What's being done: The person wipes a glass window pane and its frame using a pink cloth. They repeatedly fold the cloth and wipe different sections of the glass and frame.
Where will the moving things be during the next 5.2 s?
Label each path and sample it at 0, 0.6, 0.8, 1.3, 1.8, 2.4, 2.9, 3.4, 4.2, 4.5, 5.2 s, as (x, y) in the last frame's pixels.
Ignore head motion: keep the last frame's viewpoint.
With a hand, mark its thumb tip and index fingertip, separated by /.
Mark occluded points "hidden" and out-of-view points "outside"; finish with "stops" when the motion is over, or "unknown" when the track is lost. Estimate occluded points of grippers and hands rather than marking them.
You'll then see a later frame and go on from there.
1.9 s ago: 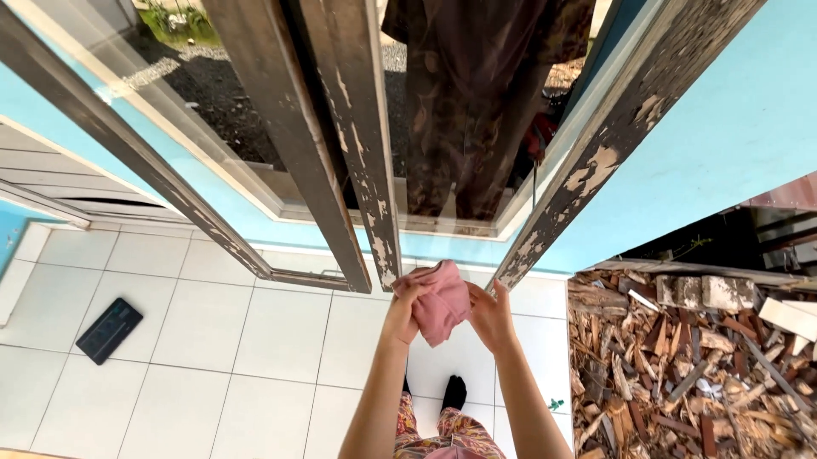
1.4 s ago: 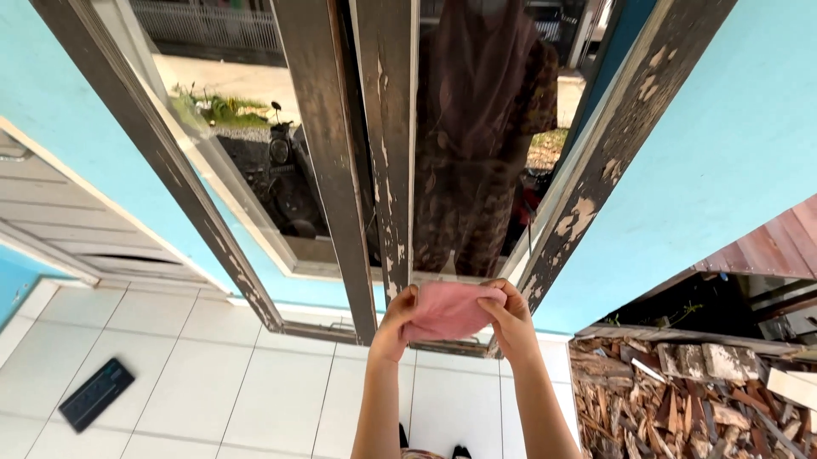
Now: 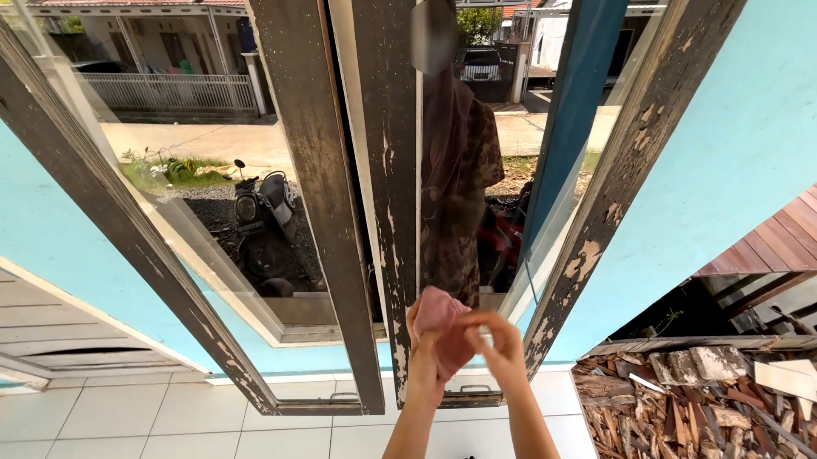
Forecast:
pink cloth: (442, 326) (542, 270) (541, 281) (526, 293) (547, 298) (527, 296) (486, 306) (498, 276) (507, 241) (522, 180) (464, 213)
left hand: (441, 330)/(425, 299) (558, 294)/(515, 247) (547, 287)/(533, 255) (512, 303)/(498, 284) (534, 299)/(519, 268) (520, 278)/(528, 267) (445, 262)/(446, 258) (429, 254)/(426, 253) (484, 245)/(464, 219) (493, 211)/(467, 178) (500, 244)/(458, 226)
right hand: (466, 334)/(461, 323) (544, 299)/(516, 282) (552, 297)/(525, 273) (584, 296)/(557, 290) (581, 294)/(580, 273) (534, 284)/(532, 277) (500, 326)/(513, 324) (577, 289)/(570, 280) (517, 239)/(562, 216) (525, 175)/(586, 130) (471, 229)/(432, 204)

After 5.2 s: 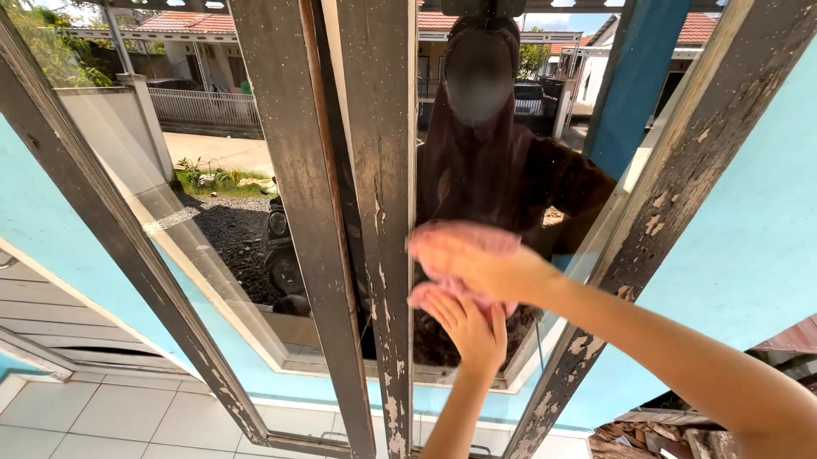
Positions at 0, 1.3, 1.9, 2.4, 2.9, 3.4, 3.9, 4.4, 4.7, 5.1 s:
pink cloth: (460, 265) (509, 270) (527, 201) (473, 232) (524, 187) (509, 277) (480, 231) (530, 273) (560, 212) (524, 311)
left hand: (497, 299)/(453, 276) (499, 282)/(511, 249) (495, 248)/(476, 208) (497, 290)/(474, 257) (496, 286)/(479, 253) (404, 292)/(354, 269) (404, 303)/(362, 266) stops
right hand: (462, 285)/(423, 255) (511, 287)/(544, 257) (529, 171)/(602, 131) (456, 242)/(437, 206) (507, 160)/(515, 114) (489, 249)/(488, 235) (484, 197)/(444, 192) (612, 239)/(565, 242) (580, 173)/(591, 144) (522, 292)/(537, 266)

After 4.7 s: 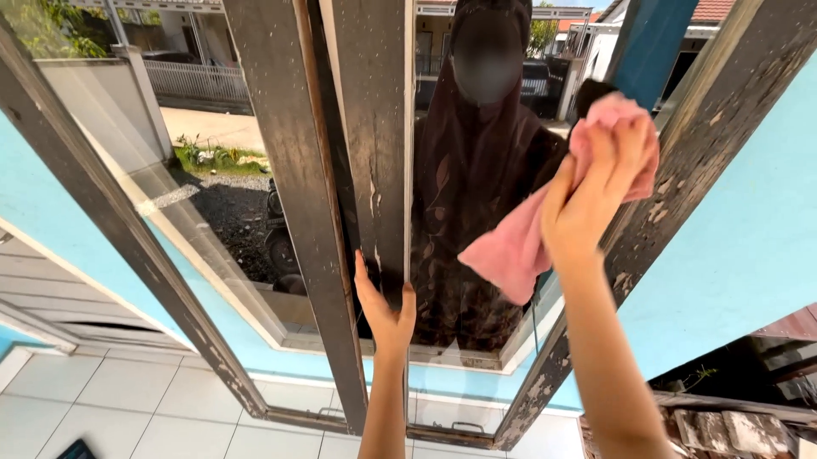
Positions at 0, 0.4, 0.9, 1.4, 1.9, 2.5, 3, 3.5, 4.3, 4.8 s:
pink cloth: (562, 198) (523, 298) (481, 225) (546, 177) (457, 265) (568, 154) (508, 303) (636, 173) (538, 324) (541, 217)
left hand: (404, 283)/(357, 255) (403, 286)/(354, 257) (412, 291)/(354, 254) (405, 291)/(357, 258) (380, 289)/(355, 256) (379, 287)/(353, 256) (384, 282)/(352, 256) (387, 279)/(352, 256) stops
right hand: (583, 157)/(595, 126) (521, 279)/(536, 253) (465, 301)/(455, 184) (553, 158)/(555, 103) (475, 318)/(424, 251) (627, 110)/(634, 82) (508, 297)/(499, 269) (627, 178)/(628, 161) (534, 300)/(529, 317) (541, 229)/(525, 197)

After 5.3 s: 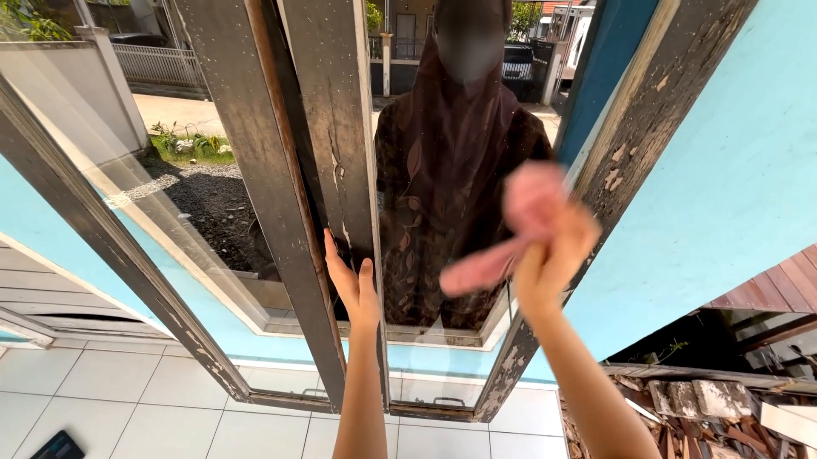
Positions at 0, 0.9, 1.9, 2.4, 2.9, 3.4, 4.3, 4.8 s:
pink cloth: (518, 227) (418, 237) (551, 151) (412, 246) (539, 172) (509, 260) (521, 122) (421, 257)
left hand: (363, 255)/(325, 232) (346, 258)/(321, 231) (354, 263)/(323, 235) (354, 263)/(323, 236) (355, 260)/(323, 234) (354, 263)/(323, 237) (346, 265)/(326, 238) (345, 263)/(323, 238)
right hand: (544, 235)/(544, 217) (406, 286)/(383, 237) (516, 157)/(554, 113) (418, 256)/(384, 230) (518, 178)/(527, 133) (501, 268)/(513, 253) (516, 120)/(510, 78) (416, 269)/(383, 255)

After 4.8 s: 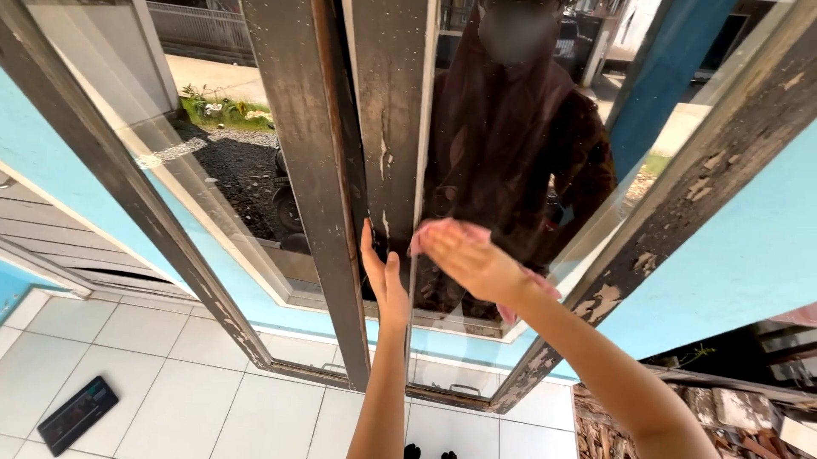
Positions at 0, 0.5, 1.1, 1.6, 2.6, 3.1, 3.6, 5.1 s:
pink cloth: (465, 250) (646, 126) (494, 268) (610, 135) (529, 131) (457, 264) (551, 129) (485, 269)
right hand: (459, 261)/(425, 244) (671, 113)/(686, 69) (494, 326)/(469, 257) (628, 118)/(654, 61) (563, 102)/(540, 84) (482, 309)/(429, 260) (578, 127)/(559, 87) (485, 279)/(469, 261)

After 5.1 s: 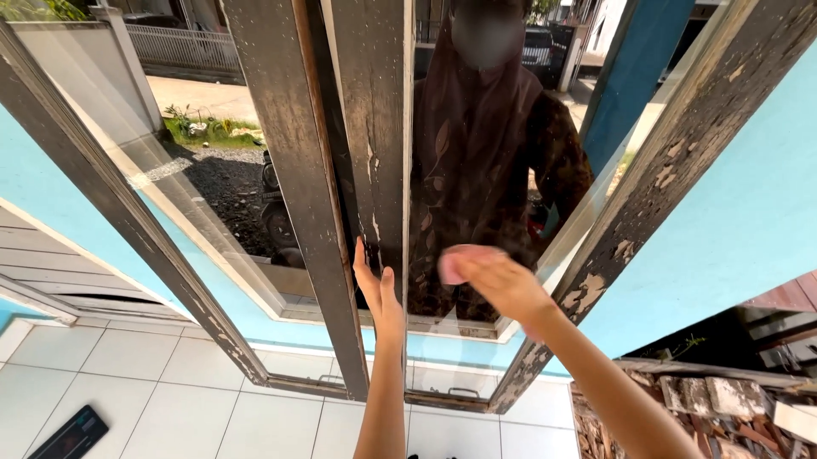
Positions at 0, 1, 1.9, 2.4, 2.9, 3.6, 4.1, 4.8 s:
pink cloth: (475, 268) (452, 283) (487, 316) (464, 304) (448, 312) (445, 185) (501, 90) (566, 190)
left hand: (384, 265)/(358, 240) (380, 270)/(360, 242) (489, 312)/(494, 307) (387, 301)/(383, 294) (435, 353)/(415, 350) (491, 192)/(488, 179) (543, 116)/(531, 88) (594, 216)/(611, 162)
right hand: (475, 278)/(459, 260) (436, 293)/(420, 282) (483, 322)/(487, 305) (530, 312)/(526, 312) (445, 291)/(434, 283) (680, 226)/(683, 208) (673, 208)/(664, 206) (654, 221)/(623, 224)

